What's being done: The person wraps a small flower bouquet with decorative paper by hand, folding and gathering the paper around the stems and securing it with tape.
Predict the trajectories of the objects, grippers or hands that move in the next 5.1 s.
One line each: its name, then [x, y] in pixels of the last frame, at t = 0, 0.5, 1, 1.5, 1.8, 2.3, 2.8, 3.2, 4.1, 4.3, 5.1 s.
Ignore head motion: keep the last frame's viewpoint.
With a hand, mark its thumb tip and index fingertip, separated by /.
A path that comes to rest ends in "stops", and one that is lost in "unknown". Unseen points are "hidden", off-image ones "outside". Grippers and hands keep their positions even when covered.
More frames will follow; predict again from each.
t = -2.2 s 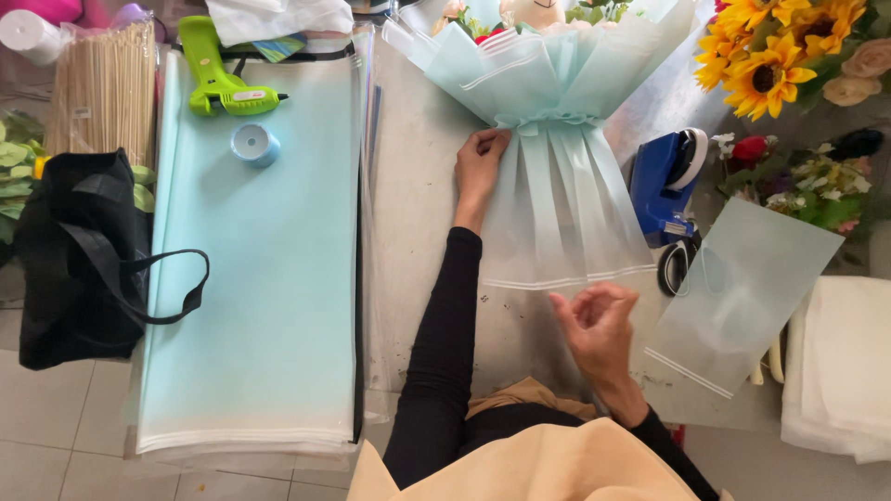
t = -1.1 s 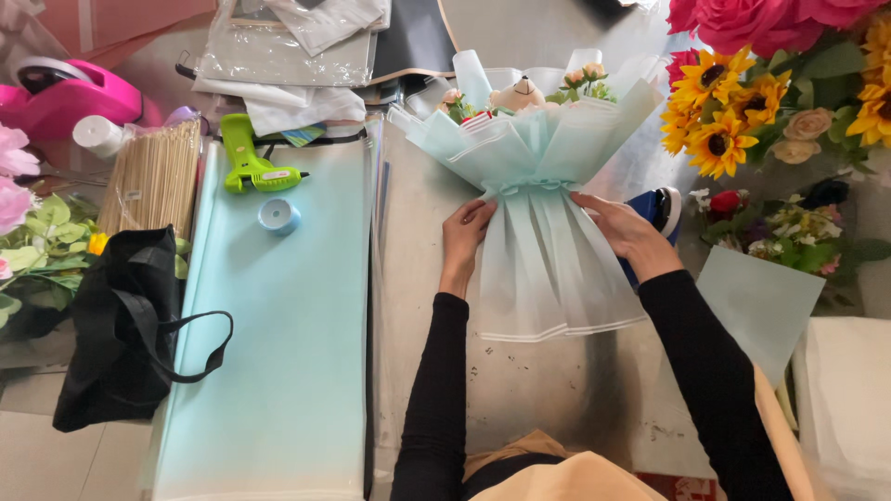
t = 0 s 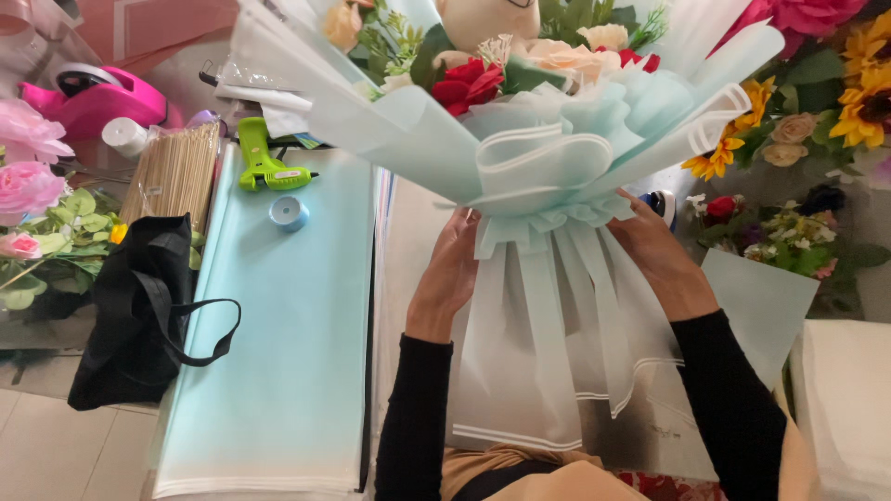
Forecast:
teddy bear flower bouquet wrapped in light blue paper: [536, 174] [533, 189] [505, 157] [409, 82] [377, 78] [370, 96] [429, 126] [485, 140] [507, 171] [498, 173] [481, 186]
left hand: [483, 222]/[487, 189] [487, 220]/[468, 179] [480, 194]/[445, 145] [460, 127]/[404, 92] [414, 133]/[394, 120] [411, 149]/[389, 134] [497, 225]/[480, 169] [528, 237]/[469, 184] [514, 245]/[531, 212] [511, 236]/[533, 218] [488, 243]/[497, 232]
right hand: [598, 212]/[591, 194] [598, 207]/[597, 213] [664, 175]/[655, 160] [599, 295]/[603, 293] [564, 295]/[570, 283] [603, 293]/[617, 288] [563, 257]/[584, 258] [583, 187]/[551, 196] [590, 208]/[589, 206] [571, 268]/[599, 230] [698, 225]/[695, 224]

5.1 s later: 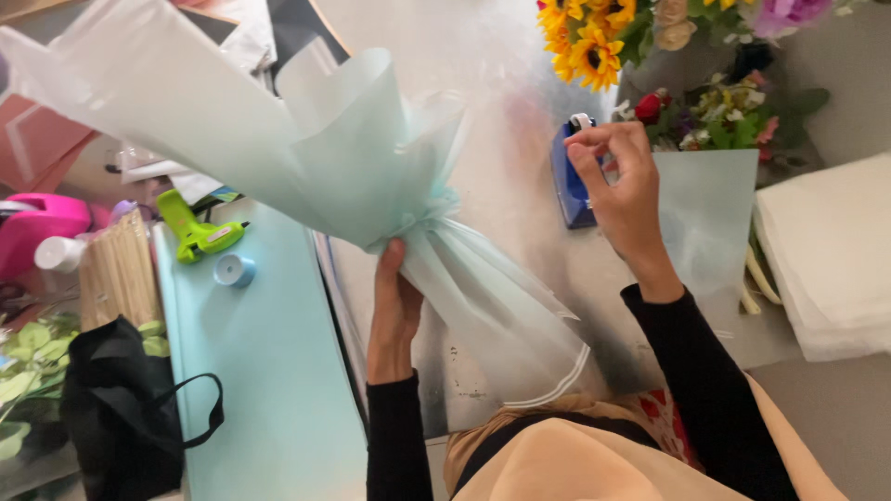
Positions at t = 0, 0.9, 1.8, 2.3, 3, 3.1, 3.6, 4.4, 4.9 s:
teddy bear flower bouquet wrapped in light blue paper: [369, 188] [374, 166] [386, 162] [409, 149] [399, 151] [395, 152] [405, 158] [421, 165] [426, 178]
left hand: [392, 242]/[410, 223] [406, 220]/[408, 228] [422, 211]/[421, 215] [454, 200]/[421, 201] [458, 205]/[414, 209] [456, 207]/[414, 207] [455, 210]/[422, 208] [460, 222]/[477, 208] [461, 236]/[464, 218]
right hand: [574, 152]/[575, 151] [605, 206]/[606, 213] [581, 237]/[577, 229] [465, 205]/[450, 172] [458, 200]/[467, 197] [461, 200]/[467, 195] [466, 206]/[477, 191] [482, 219]/[470, 217] [495, 204]/[463, 221]

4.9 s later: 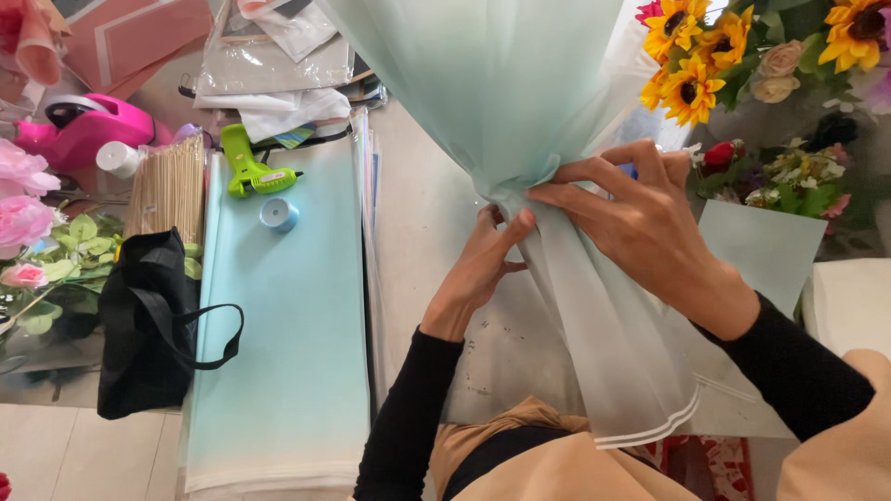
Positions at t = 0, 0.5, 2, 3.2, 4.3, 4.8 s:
teddy bear flower bouquet wrapped in light blue paper: [508, 153] [504, 156] [465, 166] [518, 121] [595, 106] [576, 103]
left hand: [529, 216]/[521, 206] [523, 220]/[504, 202] [455, 172]/[456, 152] [482, 190]/[463, 145] [455, 253]/[457, 265] [389, 218]/[394, 205]
right hand: [575, 191]/[538, 200] [596, 185]/[523, 212] [564, 219]/[552, 197] [570, 181]/[573, 137] [619, 142]/[609, 133] [600, 150]/[588, 142]

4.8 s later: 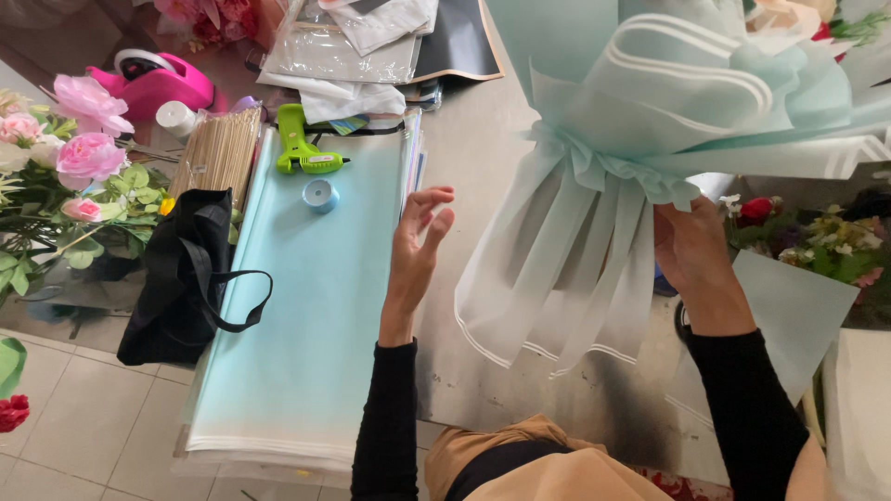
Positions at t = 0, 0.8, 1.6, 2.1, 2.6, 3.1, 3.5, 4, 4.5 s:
teddy bear flower bouquet wrapped in light blue paper: [640, 139] [525, 152] [545, 188] [555, 196] [538, 195] stops
small translucent light blue paper sheet: [780, 320] [780, 320] [780, 320] [817, 337] [645, 269] [678, 319] [653, 266] [664, 286] [648, 286]
left hand: [452, 215]/[453, 205] [489, 232]/[464, 188] [537, 229]/[511, 221] [543, 222]/[507, 227] [580, 294]/[580, 270] [603, 312]/[586, 308] [606, 253]/[589, 255] [666, 305]/[656, 295] [640, 301]/[639, 302]
right hand: [657, 186]/[646, 177] [583, 194]/[579, 170] [801, 347]/[827, 348] [835, 335]/[853, 332] [693, 336]/[679, 306] [725, 343]/[727, 334] [700, 257]/[719, 272] [667, 311]/[672, 311] [656, 315]/[659, 313]

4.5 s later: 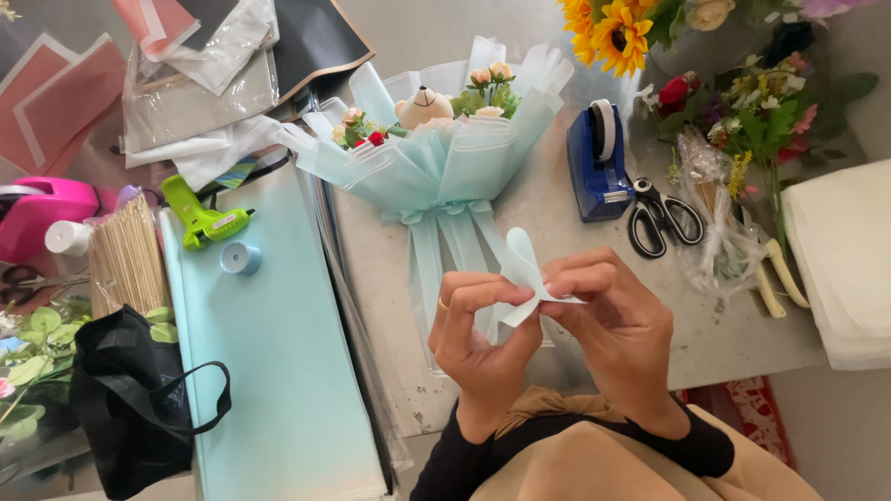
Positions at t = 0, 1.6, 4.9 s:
small translucent light blue paper sheet: [529, 281] [442, 352] hidden
green hot glue gun: [202, 218] [202, 218] [199, 196]
left hand: [530, 297]/[522, 306] [449, 377]/[420, 381] [187, 207]/[204, 222]
right hand: [547, 309]/[550, 305] [460, 380]/[465, 356] unknown

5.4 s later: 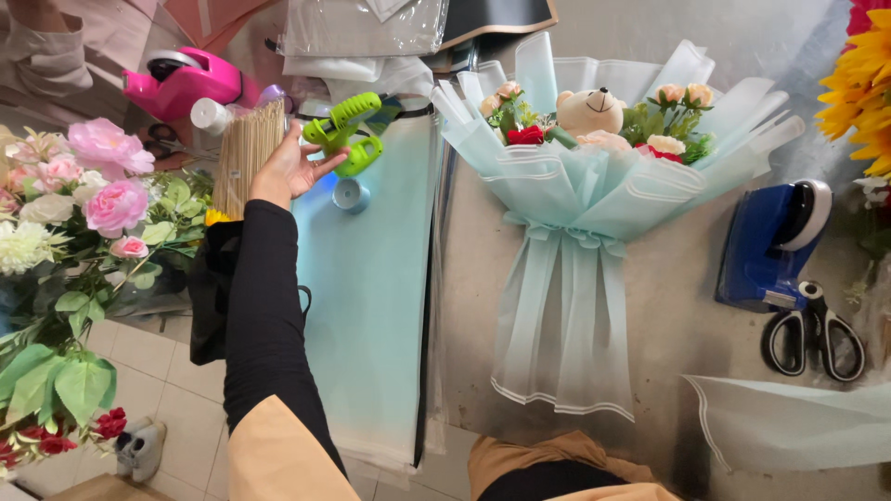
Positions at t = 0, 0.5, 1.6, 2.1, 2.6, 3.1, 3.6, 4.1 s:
small translucent light blue paper sheet: hidden hidden outside outside outside outside [807, 451] outside
green hot glue gun: [347, 132] [342, 131] [405, 193] stops
left hand: [294, 120]/[330, 147] [281, 131]/[331, 150] outside/[831, 495] outside outside outside [742, 398]/[728, 388] outside

